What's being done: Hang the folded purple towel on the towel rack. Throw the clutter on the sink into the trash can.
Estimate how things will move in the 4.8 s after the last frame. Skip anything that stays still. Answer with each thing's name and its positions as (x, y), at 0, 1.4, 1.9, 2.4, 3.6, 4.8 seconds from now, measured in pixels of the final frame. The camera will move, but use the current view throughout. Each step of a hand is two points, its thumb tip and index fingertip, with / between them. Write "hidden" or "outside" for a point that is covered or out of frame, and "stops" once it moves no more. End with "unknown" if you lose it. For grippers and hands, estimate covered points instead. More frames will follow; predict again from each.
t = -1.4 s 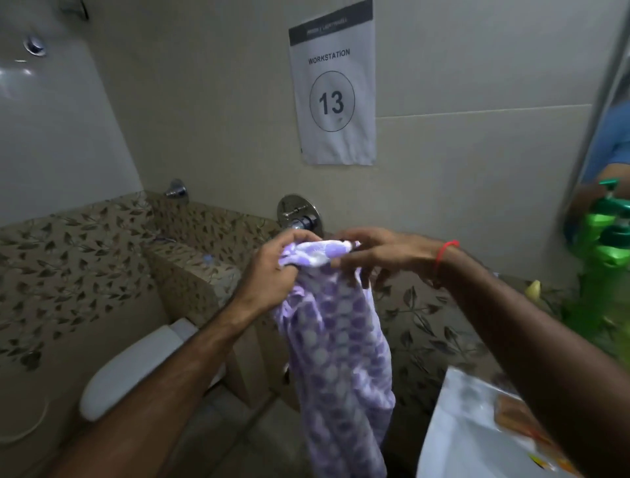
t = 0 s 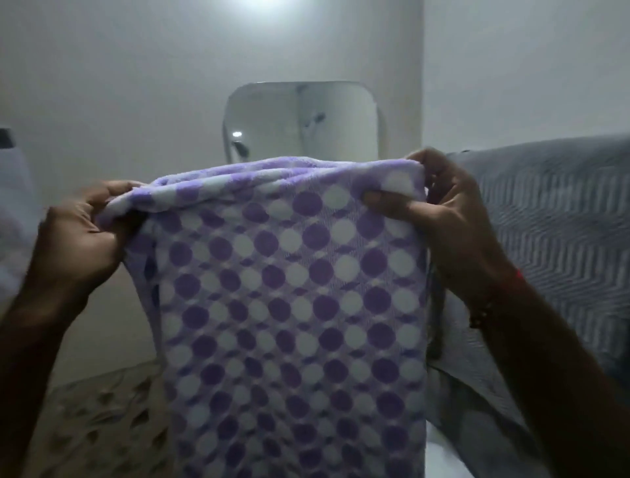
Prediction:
purple polka-dot towel: (290, 320) (582, 300) (568, 313) (594, 314) (428, 376) (428, 376)
clear plastic tray: hidden hidden hidden (383, 466) (383, 466) outside
left hand: (148, 209)/(157, 199) (629, 123)/(596, 152) unknown
right hand: (366, 199)/(385, 189) outside outside (625, 129)/outside (352, 330)/(352, 309) outside

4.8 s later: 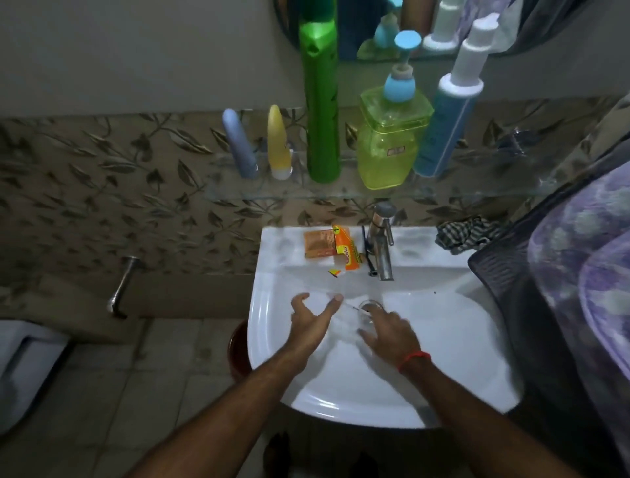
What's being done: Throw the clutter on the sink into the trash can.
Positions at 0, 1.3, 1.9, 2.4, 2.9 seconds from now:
clear plastic tray: (356, 315) (266, 314) (183, 348) (193, 355) (229, 356)
small orange box: (319, 243) (319, 243) (189, 275) (224, 303) (250, 340)
yellow-orange plastic wrapper: (344, 250) (290, 257) (182, 308) hidden hidden
thin black toiletry tool: (368, 251) (271, 286) (201, 343) hidden hidden
left hand: (338, 296)/(310, 292) (267, 286)/(281, 281) (164, 319)/(193, 319) (189, 336)/(191, 346) (239, 361)/(224, 355)
right hand: (361, 328)/(364, 306) (301, 246)/(301, 240) (201, 288)/(211, 274) (219, 316)/(236, 312) (252, 355)/(249, 352)

